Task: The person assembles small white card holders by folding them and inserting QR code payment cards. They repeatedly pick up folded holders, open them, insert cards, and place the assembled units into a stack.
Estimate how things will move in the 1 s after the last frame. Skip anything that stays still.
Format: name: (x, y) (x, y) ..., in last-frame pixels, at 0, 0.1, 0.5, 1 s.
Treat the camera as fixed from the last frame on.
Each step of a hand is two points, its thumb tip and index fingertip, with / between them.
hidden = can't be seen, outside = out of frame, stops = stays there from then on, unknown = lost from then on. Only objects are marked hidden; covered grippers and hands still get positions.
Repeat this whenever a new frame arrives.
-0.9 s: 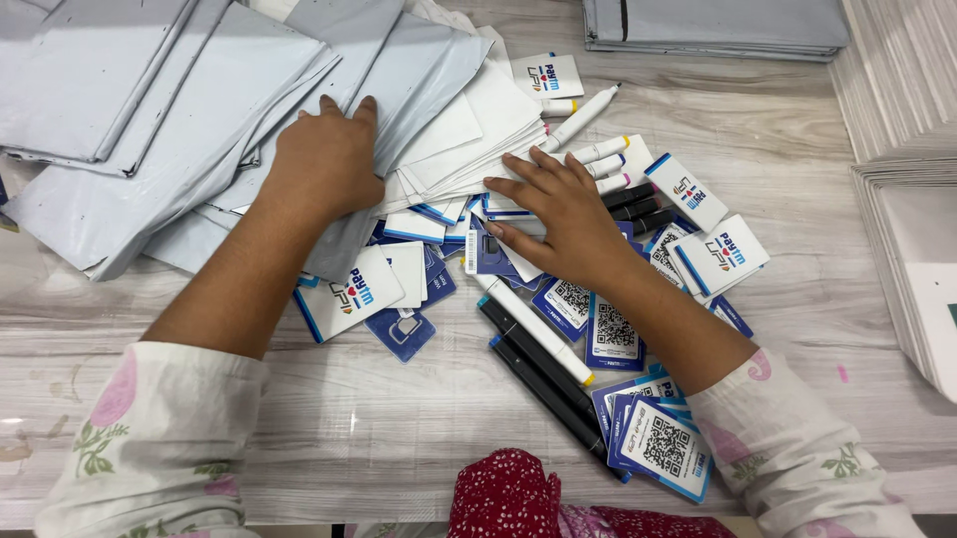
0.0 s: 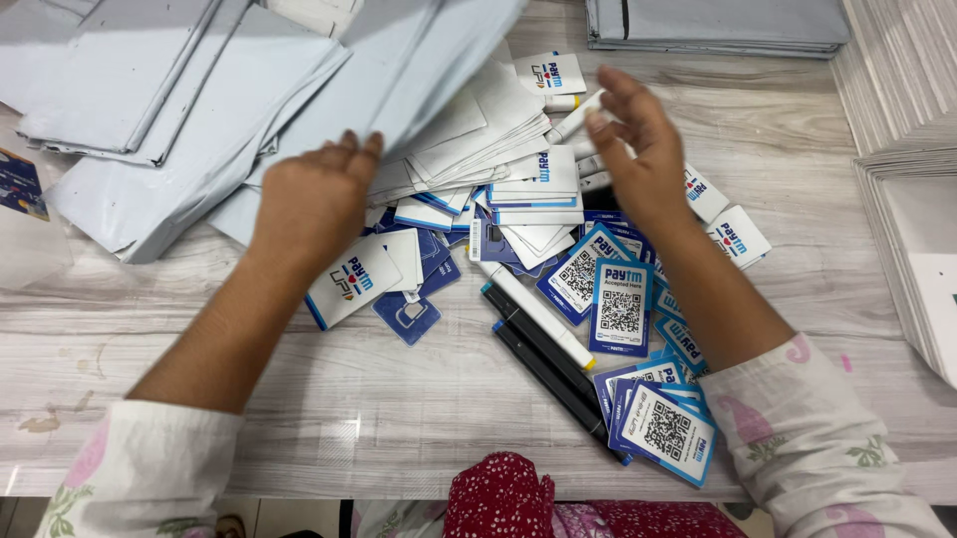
bunch of grey plastic mailer bags: (395, 87) (457, 130) (585, 199) (566, 193)
left hand: (352, 171)/(376, 138) (420, 210)/(443, 183) (527, 240)/(508, 127) (445, 149)/(429, 100)
right hand: (589, 122)/(599, 75) (664, 75)/(670, 44) (680, 148)/(706, 119) (725, 203)/(721, 116)

